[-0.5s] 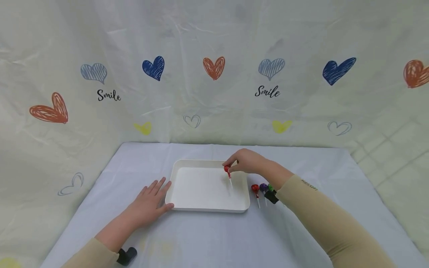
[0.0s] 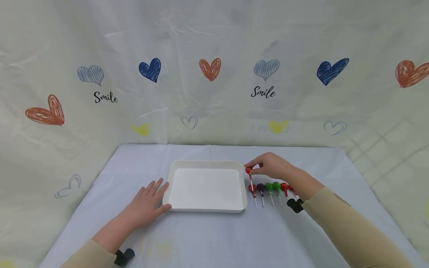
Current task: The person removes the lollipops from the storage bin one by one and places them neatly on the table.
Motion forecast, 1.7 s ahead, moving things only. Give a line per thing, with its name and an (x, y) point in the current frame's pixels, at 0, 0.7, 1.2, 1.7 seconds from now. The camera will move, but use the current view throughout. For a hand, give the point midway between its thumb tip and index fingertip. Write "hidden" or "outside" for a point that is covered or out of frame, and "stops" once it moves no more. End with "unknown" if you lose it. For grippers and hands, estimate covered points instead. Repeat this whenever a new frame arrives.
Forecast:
red lollipop: (249, 173) (302, 181) (313, 188) (310, 190)
right hand: (254, 172) (305, 180) (316, 186) (314, 188)

